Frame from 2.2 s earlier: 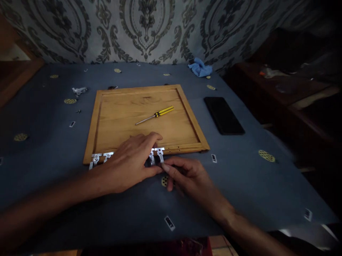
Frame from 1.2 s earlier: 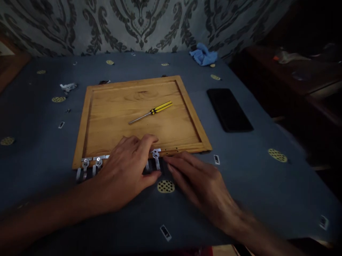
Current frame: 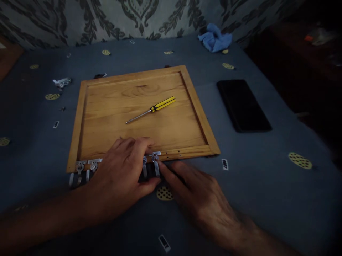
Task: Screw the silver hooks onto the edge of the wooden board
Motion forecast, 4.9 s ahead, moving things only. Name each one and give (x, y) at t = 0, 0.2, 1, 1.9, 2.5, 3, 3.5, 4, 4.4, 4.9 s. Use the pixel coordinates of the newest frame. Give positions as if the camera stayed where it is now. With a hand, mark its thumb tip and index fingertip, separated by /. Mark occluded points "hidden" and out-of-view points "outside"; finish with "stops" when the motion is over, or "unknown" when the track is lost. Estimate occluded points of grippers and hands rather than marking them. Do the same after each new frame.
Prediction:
small screw: hidden hidden (118, 141) hidden hidden hidden hidden (157, 153) (157, 153) (155, 154)
left hand: (150, 170)/(154, 146) (151, 171)/(153, 147) (102, 109)/(108, 109) (119, 139)/(122, 144) (139, 144)/(141, 149) (142, 144)/(144, 152) (136, 148)/(143, 152) (152, 149)/(154, 158) (153, 148)/(156, 155) (158, 151)/(156, 154)

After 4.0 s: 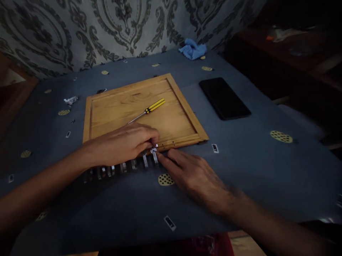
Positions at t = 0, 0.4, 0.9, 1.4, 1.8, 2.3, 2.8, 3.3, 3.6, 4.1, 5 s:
yellow and black screwdriver: (149, 110) (149, 110) (149, 110) (149, 110) (149, 110) (149, 110) (160, 91) (155, 123) (154, 127) (150, 129) (146, 125)
left hand: (149, 142)/(152, 149) (151, 141)/(154, 147) (154, 141)/(153, 145) (157, 164)/(154, 138) (156, 163)/(151, 135) (157, 163)/(151, 137) stops
right hand: (170, 162)/(154, 155) (170, 163)/(156, 156) (171, 162)/(155, 155) (168, 163)/(155, 156) (167, 164)/(154, 157) (168, 107)/(156, 95) (169, 92)/(166, 88) (172, 99)/(165, 109) (164, 109)/(161, 114) (158, 113)/(158, 120) (143, 124)/(142, 111)

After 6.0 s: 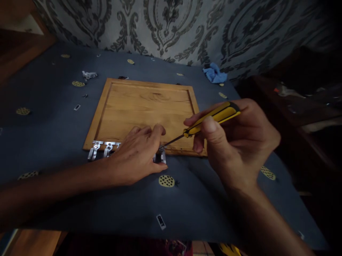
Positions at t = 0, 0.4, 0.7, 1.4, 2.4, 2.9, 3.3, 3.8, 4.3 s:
yellow and black screwdriver: (200, 126) (194, 128) (192, 129) (191, 128) (193, 129) (192, 131) (189, 127) (198, 129) (192, 129)
right hand: (202, 117)/(211, 119) (194, 121)/(204, 124) (189, 124)/(196, 124) (187, 125)/(194, 110) (183, 125)/(205, 124) (186, 126)/(194, 129) (184, 126)/(188, 119) (194, 119)/(212, 124) (181, 128)/(197, 121)

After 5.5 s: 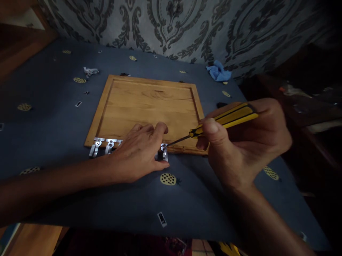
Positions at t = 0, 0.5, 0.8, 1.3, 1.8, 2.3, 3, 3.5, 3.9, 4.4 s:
yellow and black screwdriver: (206, 128) (201, 128) (195, 127) (194, 124) (213, 123) (197, 127) (198, 127) (204, 129) (198, 130) (199, 133)
right hand: (202, 116)/(229, 122) (183, 126)/(213, 126) (191, 127)/(192, 130) (188, 122)/(191, 110) (207, 116)/(228, 122) (184, 124)/(205, 127) (184, 126)/(196, 132) (201, 119)/(212, 129) (187, 124)/(203, 132) (181, 135)/(187, 137)

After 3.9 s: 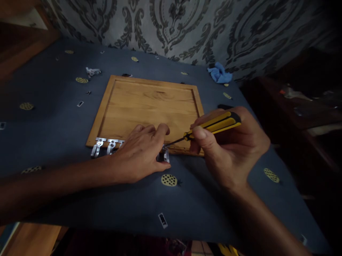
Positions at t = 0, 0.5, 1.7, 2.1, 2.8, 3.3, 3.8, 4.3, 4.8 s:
yellow and black screwdriver: (200, 132) (201, 135) (205, 133) (203, 135) (194, 124) (198, 133) (205, 131) (198, 133) (202, 131)
right hand: (190, 126)/(205, 134) (183, 137)/(189, 138) (189, 124)/(204, 142) (188, 126)/(202, 143) (192, 123)/(187, 113) (188, 128)/(206, 135) (197, 121)/(216, 133) (186, 129)/(198, 125) (190, 126)/(204, 139)

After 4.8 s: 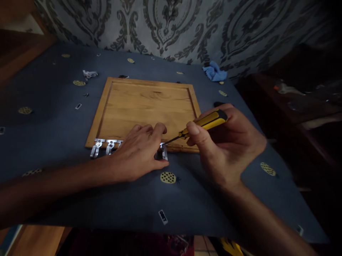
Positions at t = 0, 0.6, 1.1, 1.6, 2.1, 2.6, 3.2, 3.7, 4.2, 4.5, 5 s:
yellow and black screwdriver: (195, 127) (195, 128) (193, 129) (191, 128) (212, 126) (195, 128) (191, 132) (191, 132) (193, 129) (192, 129) (193, 131)
right hand: (184, 123)/(198, 135) (190, 119)/(199, 130) (176, 128)/(193, 132) (180, 127)/(185, 131) (209, 114)/(209, 121) (186, 121)/(194, 130) (179, 130)/(188, 135) (180, 132)/(183, 135) (174, 127)/(191, 133) (179, 127)/(187, 119) (175, 133)/(185, 134)

